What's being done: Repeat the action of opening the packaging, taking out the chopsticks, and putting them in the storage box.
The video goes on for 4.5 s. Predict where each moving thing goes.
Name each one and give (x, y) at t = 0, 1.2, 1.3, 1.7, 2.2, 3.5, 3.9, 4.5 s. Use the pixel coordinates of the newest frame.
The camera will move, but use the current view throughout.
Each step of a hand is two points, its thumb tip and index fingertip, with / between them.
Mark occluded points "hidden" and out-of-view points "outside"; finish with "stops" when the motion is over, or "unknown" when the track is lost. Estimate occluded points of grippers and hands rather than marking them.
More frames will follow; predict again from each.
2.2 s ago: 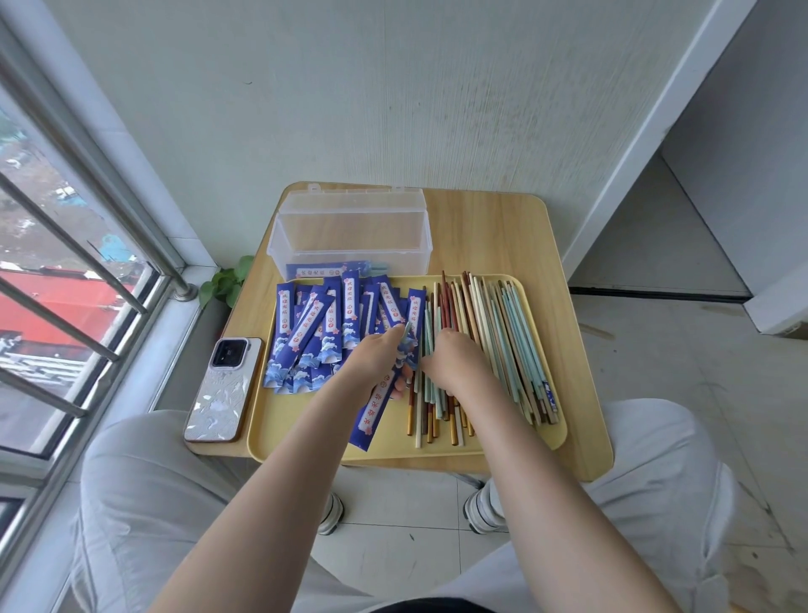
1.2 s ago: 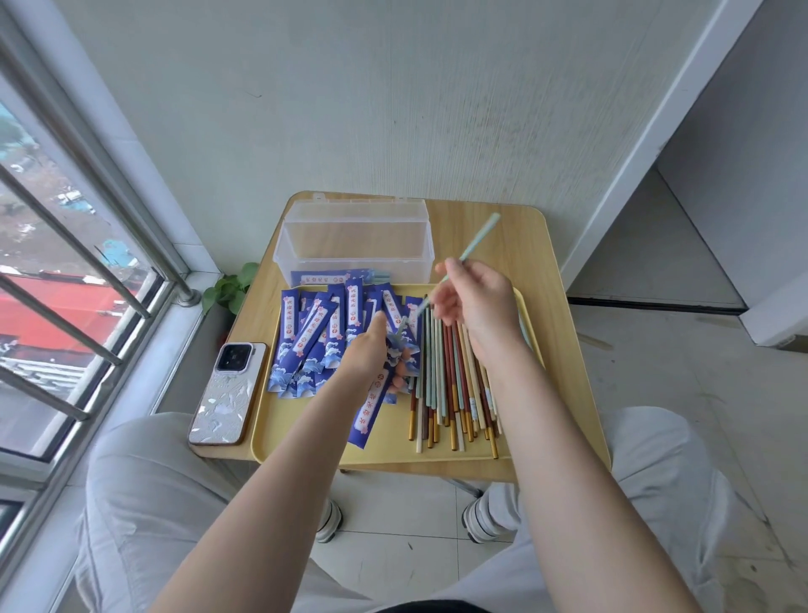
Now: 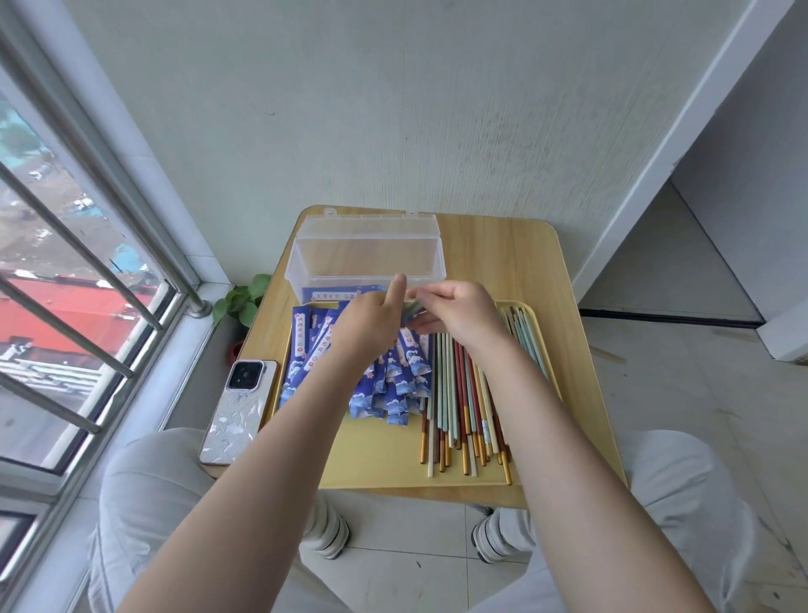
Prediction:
blue paper chopstick sleeve: (405, 312) (344, 283) stops
blue paper chopstick sleeve: hidden (364, 328) (364, 328) (368, 331) (378, 321) (374, 412) (382, 407) (391, 404)
pale green chopstick: hidden hidden hidden hidden hidden (442, 347) (444, 370) (434, 384)
left hand: (394, 288)/(393, 294) (348, 304)/(345, 298) (352, 319)/(350, 315) (342, 336)/(355, 329) (366, 331)/(367, 287) (418, 365)/(397, 370) (426, 354)/(410, 366) (427, 345)/(410, 357)
right hand: (419, 294)/(412, 295) (398, 284)/(395, 288) (383, 318)/(395, 330) (363, 365)/(385, 366) (403, 325)/(402, 323) (455, 373)/(461, 361) (442, 360)/(446, 376) (467, 364)/(465, 384)

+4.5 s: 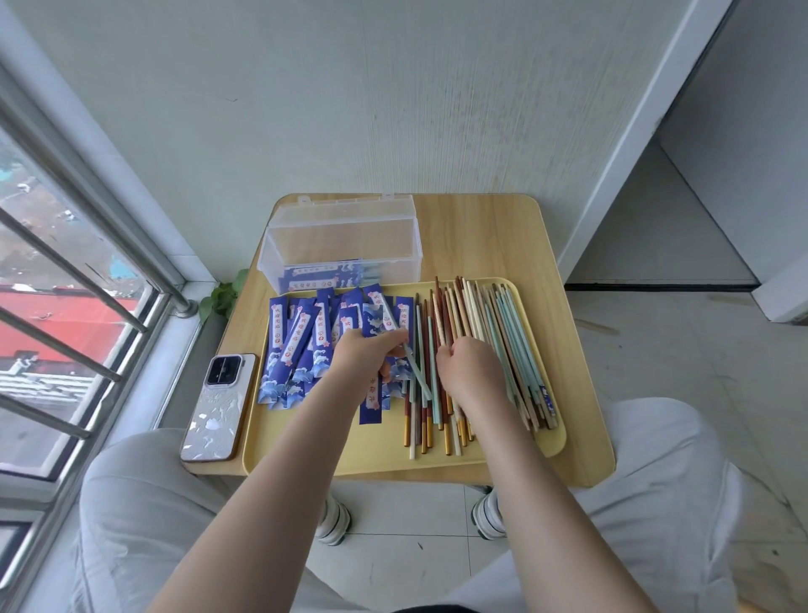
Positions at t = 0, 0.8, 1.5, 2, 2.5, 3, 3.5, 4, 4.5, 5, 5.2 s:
blue paper chopstick sleeve: (372, 389) (376, 378) (388, 351) (386, 353) (366, 395) (366, 390) (358, 384) (376, 337) (363, 303) (337, 240) (318, 253)
pale green chopstick: (415, 367) (398, 307) (450, 292) (401, 330) (387, 322) (389, 319) (383, 320) (391, 315) (379, 295) (373, 222) (349, 238)
pale green chopstick: hidden hidden hidden hidden (432, 368) (425, 361) (424, 266) (398, 304) (382, 299) (374, 225) (351, 241)
left hand: (405, 328)/(390, 341) (392, 311)/(400, 330) (410, 363)/(385, 375) (410, 354)/(387, 370) (373, 343)/(380, 350) (369, 340)/(383, 343) (385, 348)/(364, 354) (390, 348)/(375, 353) (376, 313)/(352, 324) (331, 275)/(310, 254) (330, 281)/(313, 259)
right hand: (448, 344)/(447, 364) (396, 312)/(391, 308) (466, 277)/(459, 279) (406, 312)/(398, 301) (427, 375)/(435, 345) (428, 345)/(415, 341) (434, 239)/(415, 263) (404, 259)/(418, 254) (393, 280)/(382, 279) (385, 217)/(383, 218) (359, 235)/(362, 234)

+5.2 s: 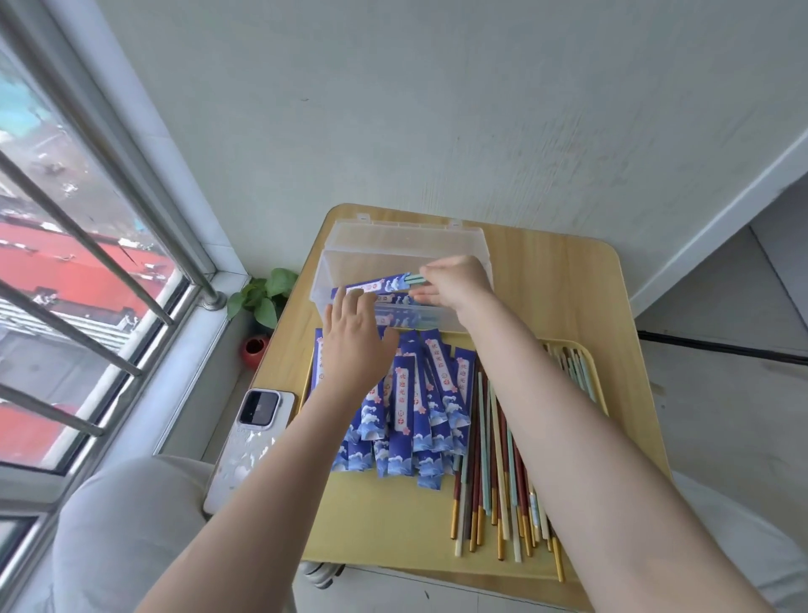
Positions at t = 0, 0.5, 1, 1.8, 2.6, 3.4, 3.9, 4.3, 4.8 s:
blue paper chopstick sleeve: (376, 288) (375, 309) stops
blue paper chopstick sleeve: (401, 404) (402, 394) (410, 372) (454, 403) (423, 422) (402, 468) (402, 459) (401, 464) (405, 476)
pale green chopstick: hidden hidden hidden hidden (502, 410) (515, 365) (429, 382) (427, 389) (435, 387)
left hand: (388, 324)/(371, 295) (378, 374)/(368, 353) (387, 377)/(394, 387) (464, 417)/(440, 421) (435, 428)/(433, 430) (469, 433)/(449, 462) (449, 423)/(419, 414) (425, 411)/(429, 430) (433, 420)/(425, 430)
right hand: (427, 276)/(427, 272) (396, 394)/(423, 386) (412, 377)/(426, 403) (475, 389)/(467, 407) (507, 410)/(498, 397) (534, 340)/(505, 366) (485, 382)/(485, 410) (461, 447)/(486, 461) (505, 415)/(517, 428)

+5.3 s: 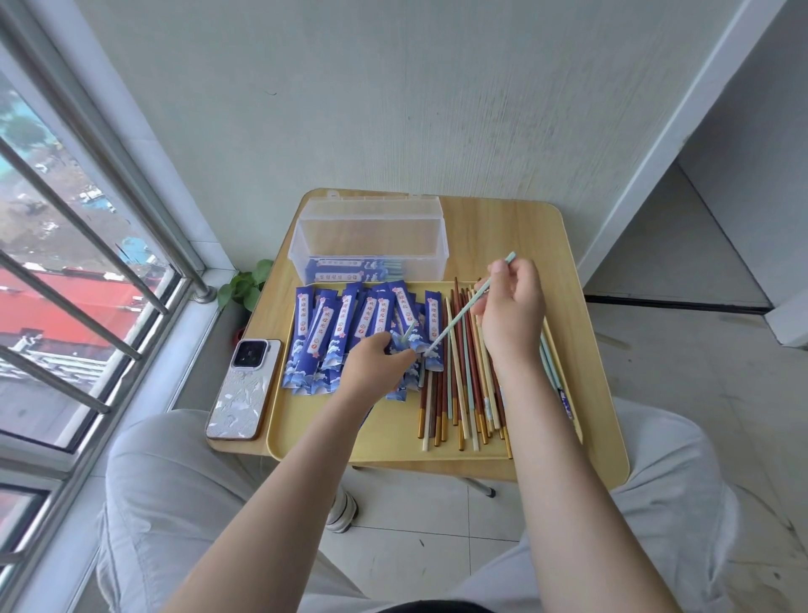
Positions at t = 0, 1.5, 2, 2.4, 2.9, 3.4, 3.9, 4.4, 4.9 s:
blue paper chopstick sleeve: (393, 360) (381, 236) (349, 266) stops
pale green chopstick: (407, 335) (422, 227) hidden hidden hidden hidden hidden hidden hidden
pale green chopstick: (470, 305) (422, 230) hidden hidden hidden hidden hidden hidden hidden
blue paper chopstick sleeve: (407, 312) (407, 312) (407, 312) (404, 304) (440, 330) (416, 361) (501, 351) (509, 364) (483, 350)
pale green chopstick: hidden hidden hidden hidden hidden hidden hidden (522, 337) (497, 303)
left hand: (408, 356)/(392, 359) (365, 285)/(339, 243) (355, 282)/(340, 250) (365, 319)/(360, 302) (438, 333)/(439, 314) (420, 357)/(403, 376) (505, 328)/(503, 337) (515, 338)/(508, 344) (478, 323)/(492, 334)
right hand: (502, 263)/(491, 274) (436, 222)/(430, 220) (405, 239)/(399, 233) (410, 330)/(419, 336) (438, 318)/(446, 336) (439, 361)/(438, 366) (537, 356)/(548, 353) (525, 356)/(528, 362) (509, 332)/(514, 333)

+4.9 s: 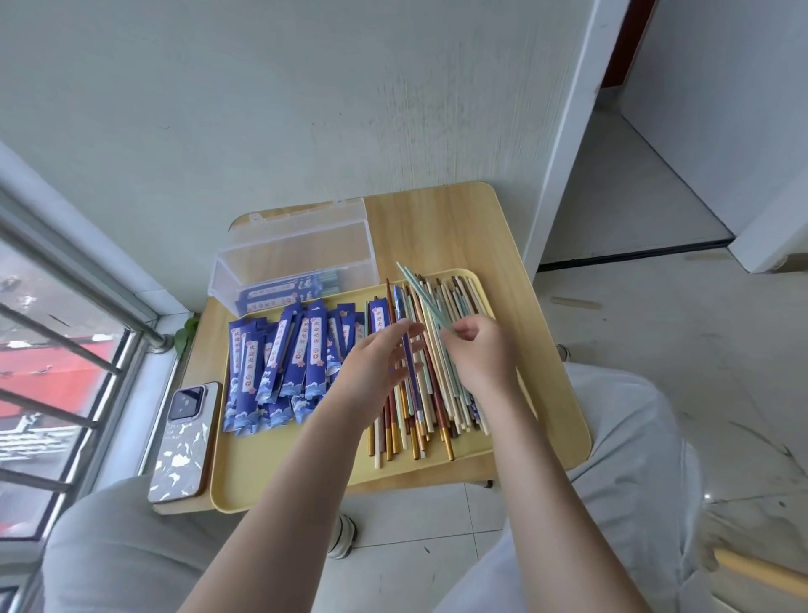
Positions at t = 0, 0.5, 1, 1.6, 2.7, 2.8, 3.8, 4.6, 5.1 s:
blue paper chopstick sleeve: (408, 354) (390, 361) (343, 387) (340, 428) (341, 426) (340, 427) (356, 387) (353, 356) (341, 273)
pale green chopstick: (425, 298) (419, 315) (393, 287) (420, 314) (358, 348) (356, 349) (366, 371) (365, 344) (396, 250)
pale green chopstick: (431, 300) (396, 349) (394, 360) (394, 360) (390, 352) (389, 350) (400, 327) (366, 350) (394, 255)
left hand: (405, 325)/(424, 332) (395, 335)/(403, 347) (339, 349)/(368, 361) (369, 392)/(362, 410) (354, 366)/(356, 381) (350, 368)/(355, 382) (376, 391)/(363, 404) (376, 352)/(355, 373) (307, 280)/(278, 257)
right hand: (443, 326)/(450, 325) (437, 332)/(439, 326) (395, 308)/(385, 287) (438, 289)/(422, 301) (416, 371)/(424, 367) (413, 365)/(423, 364) (428, 294)/(422, 298) (375, 329)/(364, 322) (406, 248)/(409, 246)

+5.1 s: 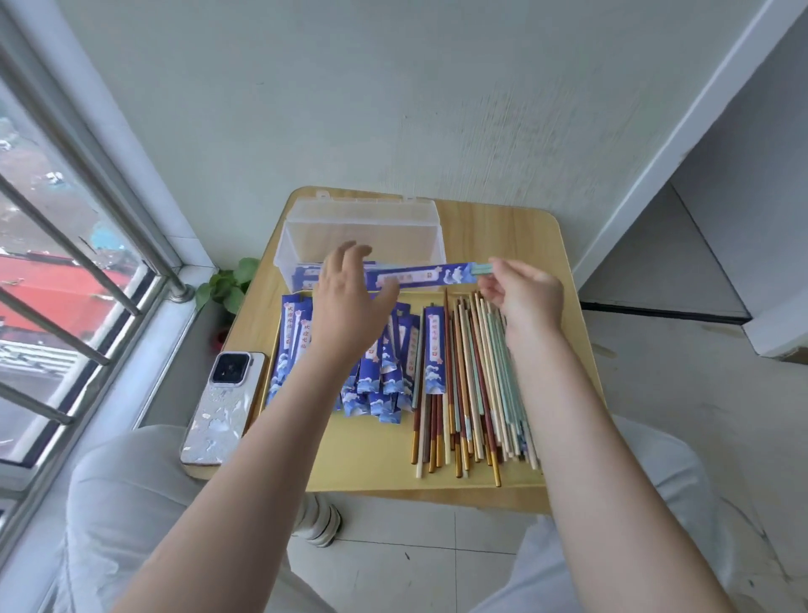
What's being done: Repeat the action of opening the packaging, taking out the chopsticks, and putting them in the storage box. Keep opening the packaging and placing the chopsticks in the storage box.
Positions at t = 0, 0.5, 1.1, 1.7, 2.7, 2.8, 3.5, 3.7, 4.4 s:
blue paper chopstick sleeve: (419, 276) (333, 263) (337, 273) stops
pale green chopstick: (481, 267) (380, 252) hidden hidden hidden hidden hidden hidden hidden
pale green chopstick: (481, 272) (381, 255) hidden hidden hidden hidden hidden hidden hidden
blue paper chopstick sleeve: hidden (371, 346) (370, 335) (385, 319) (427, 388) (427, 389) (416, 400) (405, 386) (374, 343)
pale green chopstick: hidden hidden hidden hidden (501, 351) (499, 352) (478, 334) (490, 320) (504, 331)
left hand: (392, 277)/(364, 246) (363, 302)/(345, 276) (345, 330)/(352, 338) (375, 313)/(377, 326) (439, 350)/(454, 375) (440, 350)/(453, 375) (438, 370)/(435, 372) (396, 332)/(403, 344) (370, 317)/(373, 333)
right hand: (493, 267)/(494, 265) (394, 251)/(394, 246) (362, 344)/(395, 345) (385, 335)/(390, 351) (501, 372)/(515, 362) (498, 372)/(507, 367) (477, 337)/(472, 327) (497, 316)/(485, 318) (532, 316)/(506, 325)

